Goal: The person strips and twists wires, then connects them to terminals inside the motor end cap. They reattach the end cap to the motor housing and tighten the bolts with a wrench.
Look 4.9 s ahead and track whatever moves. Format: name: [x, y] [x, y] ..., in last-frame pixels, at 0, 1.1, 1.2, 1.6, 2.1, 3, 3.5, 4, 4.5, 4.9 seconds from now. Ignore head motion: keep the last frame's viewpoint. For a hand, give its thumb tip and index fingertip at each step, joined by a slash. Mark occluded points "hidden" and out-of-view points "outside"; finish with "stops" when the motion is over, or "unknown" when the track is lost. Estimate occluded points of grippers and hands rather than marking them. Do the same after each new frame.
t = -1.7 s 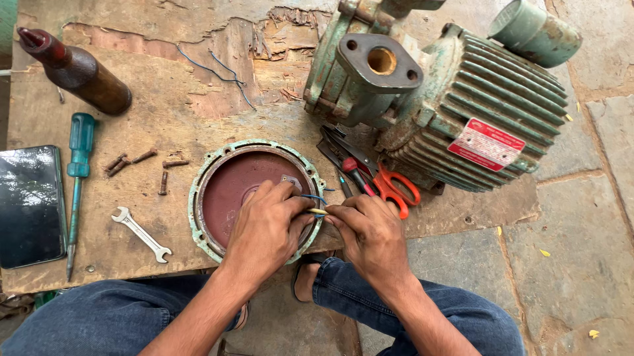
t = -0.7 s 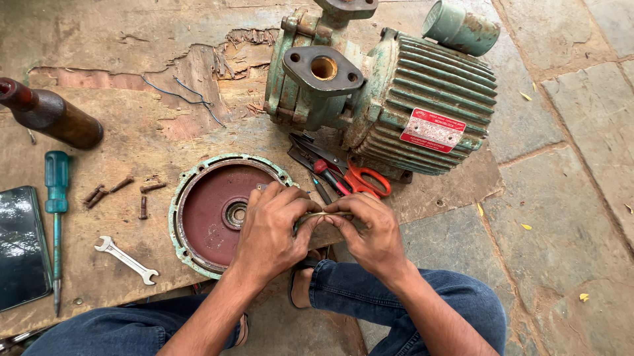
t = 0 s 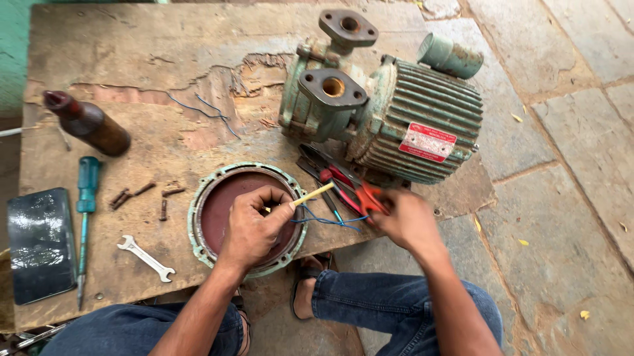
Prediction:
orange-handled scissors: [361, 192] [325, 243] [324, 242] [327, 240] [335, 233] [363, 184] [355, 185] stops
yellow insulating sleeve: [307, 197] [312, 200] [313, 199] [319, 198] [324, 188] [307, 197] [371, 211] [380, 211] [384, 215] [378, 219]
pair of blue wires: [329, 221] [329, 221] [329, 221] [329, 221] [329, 221] [329, 221] [348, 215] [367, 210] [369, 210] [364, 214]
left hand: [290, 204]/[289, 206] [294, 212]/[295, 211] [295, 211]/[296, 210] [299, 209]/[300, 207] [305, 195]/[306, 197] [301, 201]/[305, 197] [353, 216]/[352, 208] [349, 217]/[349, 209] [353, 215]/[352, 210] [355, 219]/[356, 212]
right hand: [374, 217]/[382, 196] [324, 280]/[327, 266] [323, 279]/[323, 264] [320, 277]/[332, 263] [326, 256]/[335, 261] [377, 209]/[378, 189] [381, 209]/[378, 199] [379, 218]/[378, 206] [373, 221]/[373, 212] [366, 224]/[367, 212]

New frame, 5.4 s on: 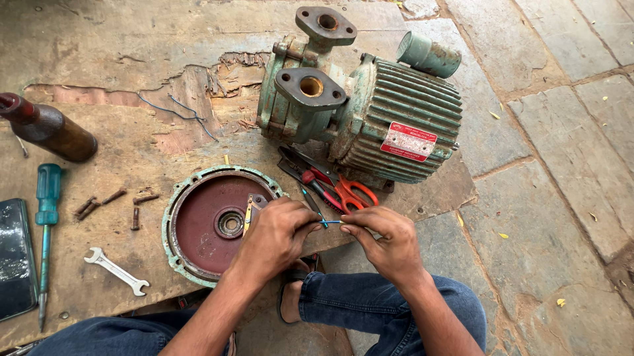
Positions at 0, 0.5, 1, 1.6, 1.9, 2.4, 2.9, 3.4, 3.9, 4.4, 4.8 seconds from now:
yellow insulating sleeve: [347, 223] [332, 226] [325, 227] [313, 227] [315, 227] [302, 226] [299, 227] [300, 226] [305, 228] [311, 231] [318, 234]
pair of blue wires: [330, 222] [312, 225] [307, 226] [302, 226] [299, 225] hidden hidden hidden hidden [332, 235] [329, 236]
left hand: [321, 225]/[317, 221] [294, 223]/[303, 217] [295, 220]/[303, 212] [300, 228]/[303, 210] [288, 223]/[292, 217] [294, 225]/[293, 220] [291, 229]/[289, 223] [284, 227]/[285, 224] [289, 224]/[284, 221] [304, 235]/[302, 218] [310, 239]/[311, 231]
right hand: [345, 229]/[344, 219] [331, 231]/[330, 222] [322, 233]/[322, 220] [314, 229]/[314, 222] [315, 230]/[316, 222] [304, 230]/[308, 223] [305, 230]/[306, 224] [309, 228]/[312, 222] [321, 236]/[324, 208] [340, 233]/[342, 236] [340, 238]/[344, 235]

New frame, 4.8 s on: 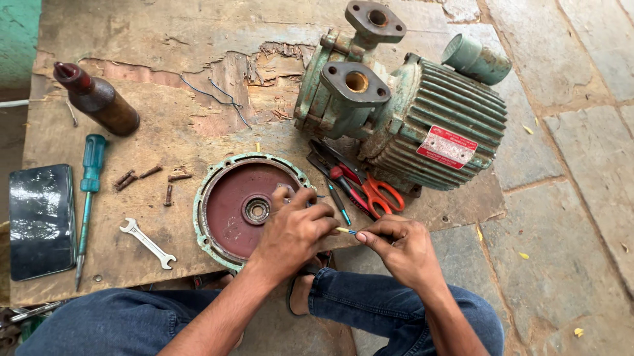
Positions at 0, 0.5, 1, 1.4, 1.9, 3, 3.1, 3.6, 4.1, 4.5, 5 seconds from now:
yellow insulating sleeve: [340, 229] [319, 229] [321, 230] [317, 217] [327, 221] [315, 213] [315, 213] [314, 212] [315, 211] [314, 215] [311, 211]
pair of blue wires: [353, 232] [345, 236] [341, 238] [336, 215] [354, 215] [341, 211] [341, 210] [339, 210] [341, 208] [338, 215] [331, 214]
left hand: [331, 234]/[333, 226] [286, 213]/[290, 198] [295, 222]/[299, 208] [287, 217]/[291, 213] [331, 230]/[327, 219] [314, 218]/[307, 210] [314, 217]/[308, 210] [314, 216]/[307, 210] [311, 216]/[304, 207] [316, 221]/[310, 209] [310, 215]/[302, 209]
right hand: [360, 236]/[364, 234] [359, 237]/[361, 235] [346, 237]/[344, 246] [345, 218]/[348, 215] [369, 216]/[367, 204] [356, 228]/[358, 214] [357, 219]/[354, 210] [362, 217]/[361, 213] [367, 217]/[367, 215] [352, 216]/[358, 195] [346, 215]/[353, 215]

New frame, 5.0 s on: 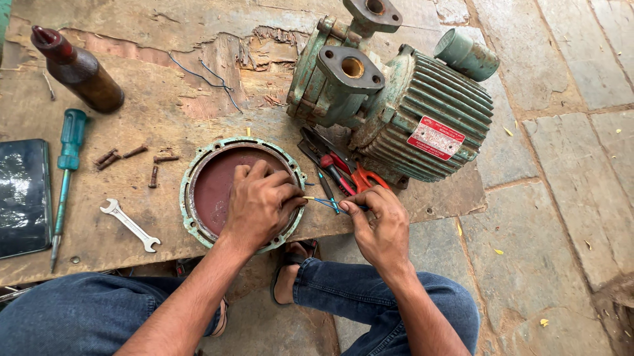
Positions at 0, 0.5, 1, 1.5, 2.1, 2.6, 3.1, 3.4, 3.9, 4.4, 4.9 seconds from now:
yellow insulating sleeve: [307, 198] [311, 202] [314, 205] [316, 206] [301, 200] [300, 200] [297, 200] [295, 214] [293, 217] [298, 227] [291, 224]
pair of blue wires: [328, 202] [327, 205] [325, 207] [328, 207] [331, 212] [321, 211] [317, 220] [314, 226] [310, 237] [310, 239] [320, 259]
round green and maroon motor end cap: [243, 195] [243, 195] [243, 195] [243, 195] [243, 195] [247, 196] [256, 202] [254, 201] [249, 189] stops
left hand: [306, 202]/[299, 196] [310, 206]/[308, 196] [313, 207]/[315, 201] [316, 208]/[316, 203] [278, 189]/[278, 180] [245, 184]/[240, 173] [209, 186]/[194, 182] [218, 166]/[208, 159] [240, 179]/[246, 175] [289, 228]/[289, 219] [285, 242]/[289, 222]
right hand: [343, 204]/[350, 204] [330, 217]/[341, 198] [330, 212]/[331, 204] [335, 208]/[343, 210] [346, 216]/[352, 229] [305, 208]/[316, 204] [297, 205]/[299, 196] [295, 221]/[295, 210] [318, 251]/[324, 244] [321, 245]/[321, 239] [300, 216]/[308, 206]

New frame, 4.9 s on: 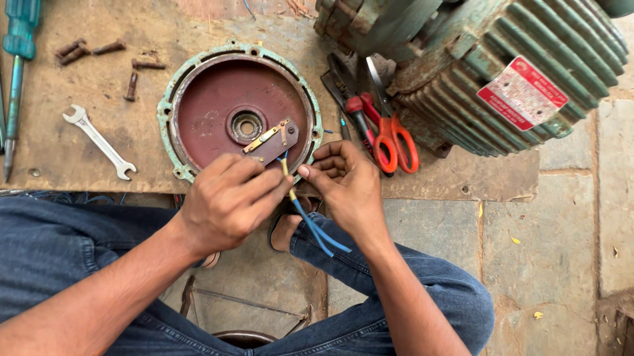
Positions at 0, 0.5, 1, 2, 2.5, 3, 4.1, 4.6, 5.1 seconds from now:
pair of blue wires: [319, 232] [309, 237] [310, 237] [315, 229] [310, 220] [311, 219] [313, 225] [314, 216] [314, 217]
left hand: [276, 202]/[287, 177] [279, 205]/[284, 182] [285, 210]/[286, 188] [281, 212]/[295, 188] [286, 208]/[295, 190] [283, 205]/[294, 186] [284, 206]/[293, 185] [286, 194]/[291, 180] [283, 195]/[291, 179]
right hand: [303, 169]/[315, 158] [313, 212]/[314, 220] [305, 231]/[311, 234] [318, 234]/[330, 241] [324, 238]/[324, 238] [326, 244]/[324, 249] [315, 229]/[332, 233] stops

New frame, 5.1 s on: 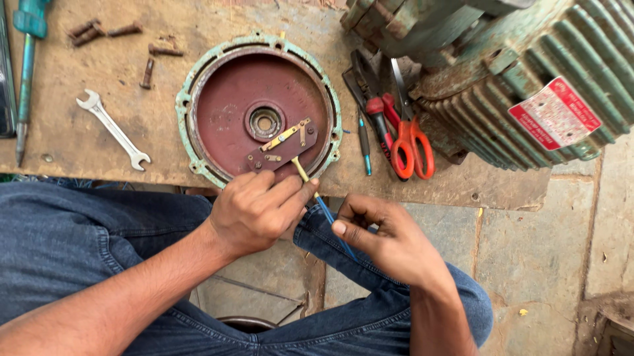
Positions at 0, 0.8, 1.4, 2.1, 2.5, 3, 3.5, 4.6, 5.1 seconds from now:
pair of blue wires: [332, 222] [324, 220] [326, 228] [332, 200] [333, 201] [336, 204] [343, 191] [318, 131] [317, 186]
round green and maroon motor end cap: [260, 117] [254, 117] [256, 115] [258, 124] [254, 124] [260, 126] [252, 127] [251, 122] [241, 118]
left hand: [302, 197]/[311, 181] [299, 209]/[308, 181] [304, 206]/[298, 171] [285, 179]/[285, 162] [283, 177]/[290, 163] [261, 141]/[254, 128] [295, 182]/[292, 162] [299, 154]/[293, 128] [296, 173]/[300, 151]
right hand: [334, 229]/[347, 233] [320, 231]/[334, 239] [315, 209]/[313, 206] [320, 193]/[325, 188] [311, 197]/[317, 190] [319, 190]/[329, 188] [318, 181]/[325, 171] [290, 169]/[300, 168] [288, 170]/[289, 157]

